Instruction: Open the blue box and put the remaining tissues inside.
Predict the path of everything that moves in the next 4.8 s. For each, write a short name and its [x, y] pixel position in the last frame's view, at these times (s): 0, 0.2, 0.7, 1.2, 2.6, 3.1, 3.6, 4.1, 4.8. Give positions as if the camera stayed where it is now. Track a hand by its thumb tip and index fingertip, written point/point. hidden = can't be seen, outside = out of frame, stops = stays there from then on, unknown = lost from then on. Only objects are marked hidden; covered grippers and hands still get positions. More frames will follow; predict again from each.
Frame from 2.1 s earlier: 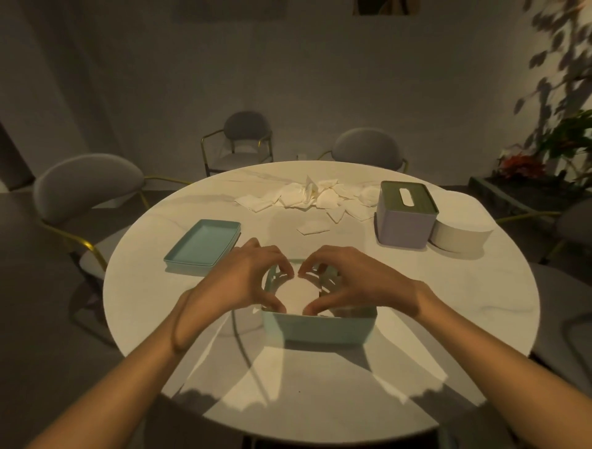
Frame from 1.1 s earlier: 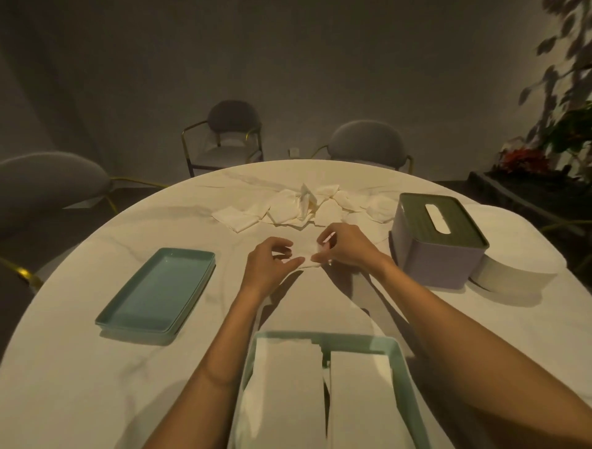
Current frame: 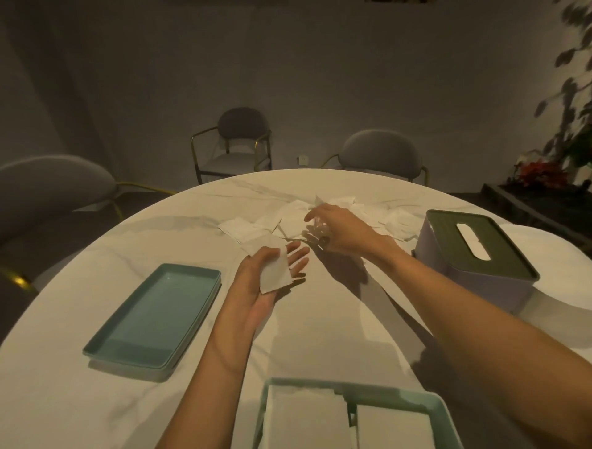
stack of white tissues: [272, 265] [269, 263] [265, 263] [303, 269] [288, 261] [285, 265] [327, 278] [312, 264] [304, 269]
left hand: [284, 253]/[300, 248] [276, 251]/[297, 241] [263, 250]/[276, 237] [286, 248]/[312, 252] [291, 253]/[295, 245] [285, 249]/[298, 245] [307, 250]/[323, 257] [287, 241]/[321, 245] [275, 234]/[313, 240]
right hand: [323, 245]/[308, 222] [316, 235]/[303, 220] [317, 195]/[320, 189] [309, 238]/[313, 249] [344, 217]/[349, 222] [331, 238]/[327, 233] [327, 252]/[336, 235] [315, 231]/[324, 231] [304, 247]/[314, 240]

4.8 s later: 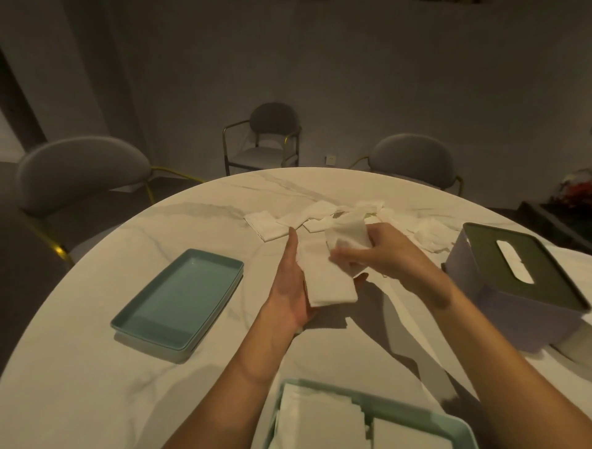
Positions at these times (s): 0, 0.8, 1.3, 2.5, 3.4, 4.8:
stack of white tissues: [327, 269] [323, 272] [327, 274] [315, 270] [303, 265] [331, 274]
left hand: [301, 231]/[339, 241] [299, 227]/[338, 239] [341, 262]/[344, 259] [330, 251]/[333, 248] [300, 240]/[314, 243] [311, 230]/[343, 242]
right hand: [330, 247]/[341, 241] [329, 248]/[333, 248] [349, 238]/[356, 236] [360, 238]/[363, 219] [359, 214]/[353, 217] [338, 236]/[348, 223]

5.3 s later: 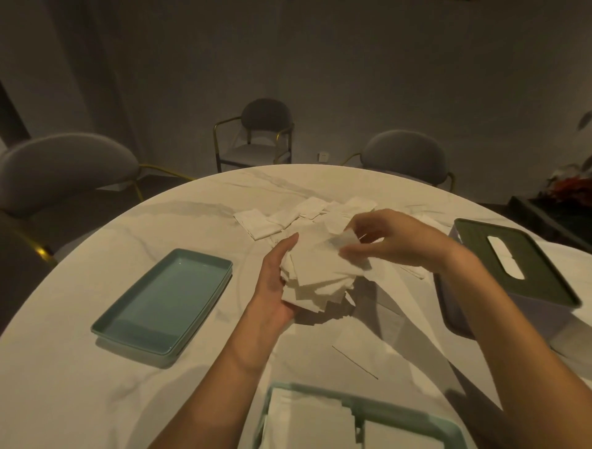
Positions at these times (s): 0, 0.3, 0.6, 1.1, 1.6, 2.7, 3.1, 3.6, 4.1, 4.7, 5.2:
stack of white tissues: [320, 270] [322, 276] [336, 281] [333, 281] [329, 283] [311, 261] [310, 262] [306, 263] [319, 276] [326, 281] [327, 280]
left hand: [302, 236]/[325, 244] [304, 237]/[328, 239] [300, 224]/[343, 238] [336, 271]/[343, 266] [329, 266]/[337, 263] [316, 249]/[324, 237] [312, 243]/[323, 238] [309, 251]/[324, 240] [312, 249]/[322, 253] [335, 264]/[348, 257] [318, 310]/[316, 270]
right hand: [342, 248]/[343, 240] [349, 223]/[341, 216] [331, 237]/[323, 226] [352, 238]/[355, 236] [357, 220]/[346, 204] [343, 235]/[343, 238] [335, 242]/[340, 240] [336, 245]/[338, 252] [351, 203]/[340, 183] [341, 246]/[340, 238] [360, 209]/[358, 208]

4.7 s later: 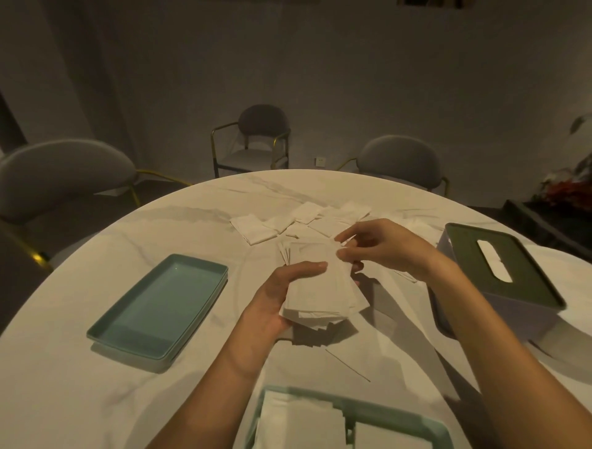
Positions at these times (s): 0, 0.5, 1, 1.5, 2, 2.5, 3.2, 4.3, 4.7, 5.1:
stack of white tissues: [320, 285] [320, 285] [314, 282] [307, 266] [303, 264] [301, 262] [311, 258] [313, 265] stops
left hand: [328, 268]/[341, 262] [312, 314]/[309, 274] [301, 284]/[305, 255] [282, 218]/[320, 238] [295, 230]/[289, 237] [281, 222]/[283, 226] [324, 272]/[291, 223] [306, 252]/[305, 242] [320, 268]/[304, 245] [310, 236]/[304, 245]
right hand: [335, 250]/[334, 242] [353, 215]/[351, 213] [313, 238]/[309, 237] [316, 253]/[320, 249] [307, 273]/[313, 229] [307, 259]/[309, 229] [317, 261]/[318, 228] [329, 236]/[322, 234] [336, 274]/[336, 268] [319, 281]/[329, 228]

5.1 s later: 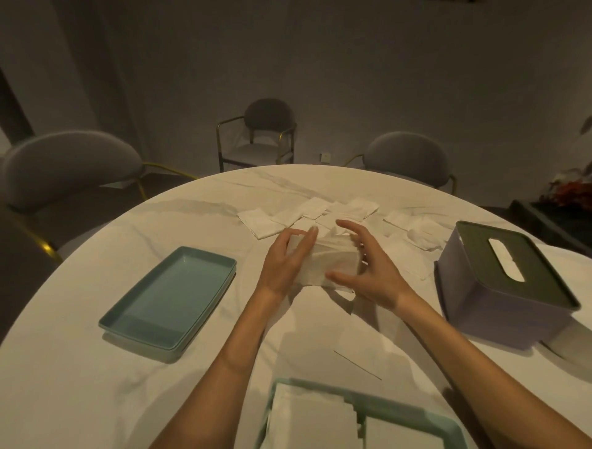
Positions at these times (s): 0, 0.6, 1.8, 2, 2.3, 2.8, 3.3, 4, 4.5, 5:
stack of white tissues: [324, 260] [329, 262] [332, 267] [334, 268] [331, 275] [326, 267] [320, 254] [329, 270] [326, 262] [325, 260]
left hand: [320, 231]/[313, 240] [310, 245]/[314, 243] [353, 267]/[365, 267] [348, 289]/[358, 277] [346, 289]/[358, 281] [343, 264]/[353, 268] [311, 228]/[339, 231] [339, 279]/[345, 261] [336, 284]/[346, 264] [316, 229]/[313, 240]
right hand: [327, 276]/[338, 224] [328, 276]/[327, 214] [341, 252]/[330, 214] [327, 234]/[316, 219] [309, 255]/[304, 250] [338, 161]/[339, 157] [332, 219]/[333, 210] [308, 247]/[304, 241] [337, 262]/[321, 218] [331, 275]/[334, 229]

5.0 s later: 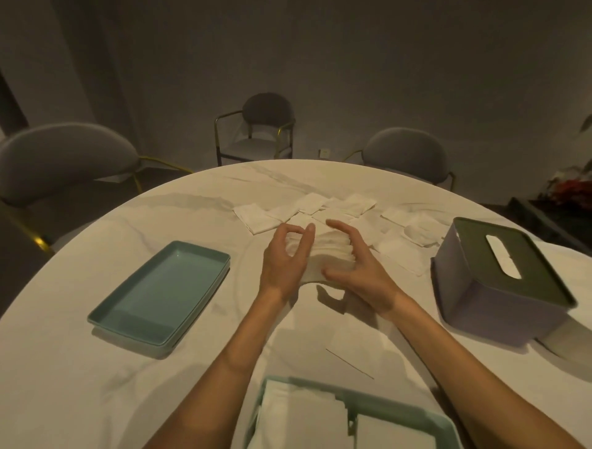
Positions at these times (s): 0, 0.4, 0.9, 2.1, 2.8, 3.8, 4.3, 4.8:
stack of white tissues: [321, 256] [324, 257] [343, 279] [402, 442] stops
folded white tissue: [356, 347] [356, 347] [356, 347] [356, 347] [333, 263] [328, 269] [306, 248] [294, 245]
left hand: [311, 224]/[308, 235] [323, 267]/[313, 245] [334, 286]/[329, 262] [334, 325]/[318, 315] [339, 269]/[341, 263] [327, 246]/[348, 251] [299, 237]/[330, 249] [285, 235]/[316, 244]
right hand: [326, 271]/[329, 225] [329, 263]/[329, 232] [386, 290]/[367, 263] [384, 350]/[386, 309] [371, 249]/[384, 242] [338, 240]/[343, 230] [353, 252]/[354, 221] [360, 234]/[357, 235]

